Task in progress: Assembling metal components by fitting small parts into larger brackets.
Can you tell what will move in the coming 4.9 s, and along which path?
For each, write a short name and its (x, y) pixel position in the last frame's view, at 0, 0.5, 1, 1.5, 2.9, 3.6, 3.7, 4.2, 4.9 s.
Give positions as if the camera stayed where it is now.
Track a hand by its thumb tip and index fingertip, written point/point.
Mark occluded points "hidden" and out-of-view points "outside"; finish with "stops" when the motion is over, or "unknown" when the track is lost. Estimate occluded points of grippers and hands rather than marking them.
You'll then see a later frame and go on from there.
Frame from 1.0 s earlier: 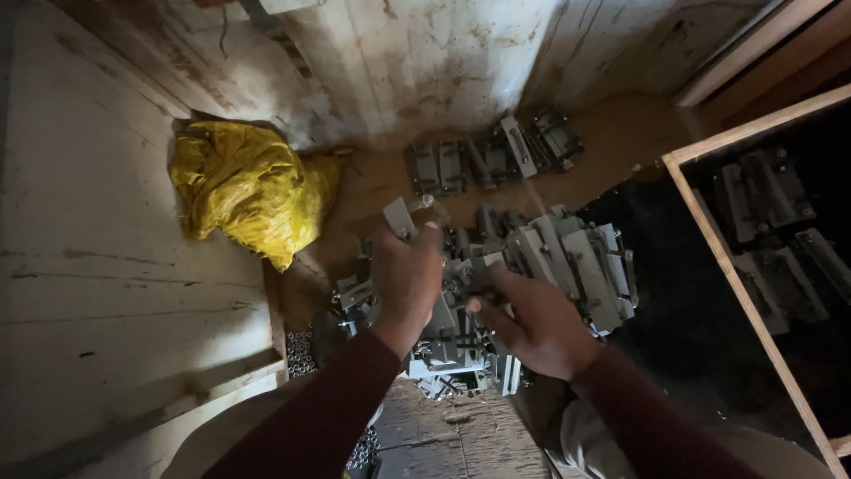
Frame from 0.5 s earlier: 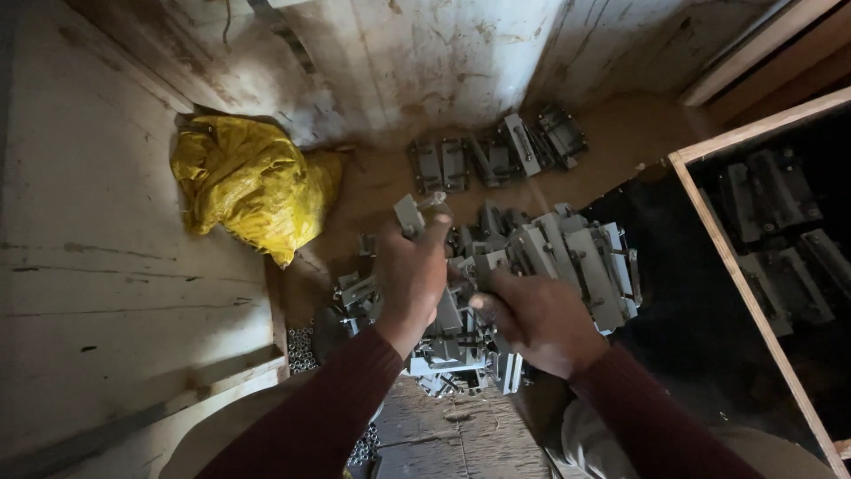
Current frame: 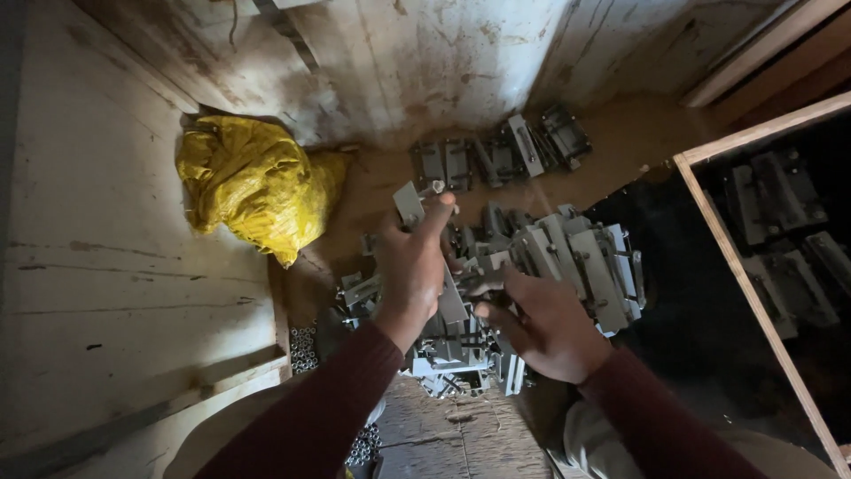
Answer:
gray metal bracket with eye bolts: (432, 255) (428, 252) (432, 255) (432, 254) (452, 257) (449, 257) (448, 257) (453, 257) (478, 280)
left hand: (441, 201)/(425, 215) (436, 200)/(414, 200) (446, 204)/(441, 217) (445, 201)/(445, 221) (457, 196)/(457, 201) (425, 193)/(445, 211) (432, 194)/(450, 210) (449, 195)/(460, 211) (484, 216)/(513, 225)
right hand: (476, 308)/(485, 311) (472, 302)/(482, 293) (482, 293)/(492, 298) (481, 298)/(496, 310) (496, 283)/(489, 287) (495, 290)/(485, 281) (496, 287)/(488, 280) (490, 293)/(489, 251) (482, 328)/(504, 234)

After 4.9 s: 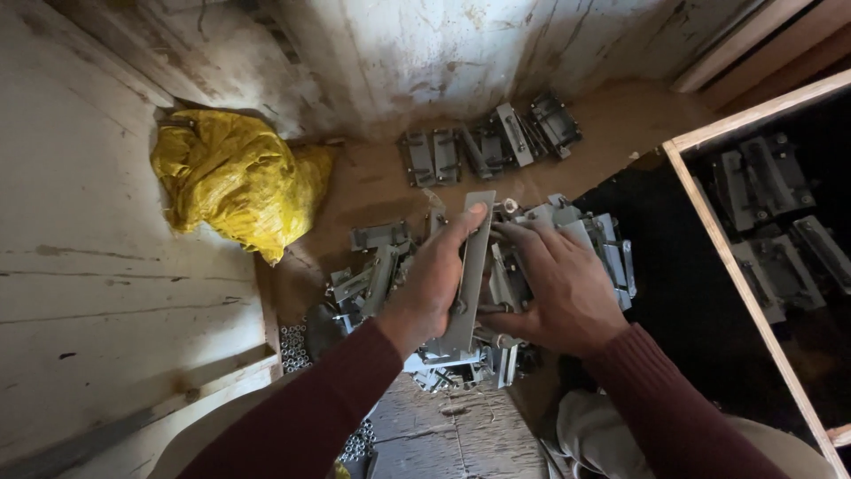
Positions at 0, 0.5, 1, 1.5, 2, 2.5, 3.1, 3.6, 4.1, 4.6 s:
gray metal bracket with eye bolts: (469, 274) (469, 271) (430, 242) (434, 241) (441, 242) (488, 242) (493, 245) (446, 212) (336, 225) (400, 202)
left hand: (474, 209)/(504, 217) (466, 205)/(481, 204) (449, 221)/(430, 215) (452, 225)/(402, 208) (461, 229)/(413, 210) (520, 261)/(481, 213) (511, 278)/(488, 222) (470, 238)/(430, 184) (359, 232)/(340, 209) (394, 196)/(398, 199)
right hand: (475, 322)/(496, 227) (473, 320)/(498, 221) (480, 302)/(491, 241) (471, 284)/(487, 289) (478, 282)/(500, 299) (511, 237)/(523, 221) (537, 217)/(522, 254) (526, 208)/(507, 251) (505, 234)/(490, 259) (483, 267)/(484, 291)

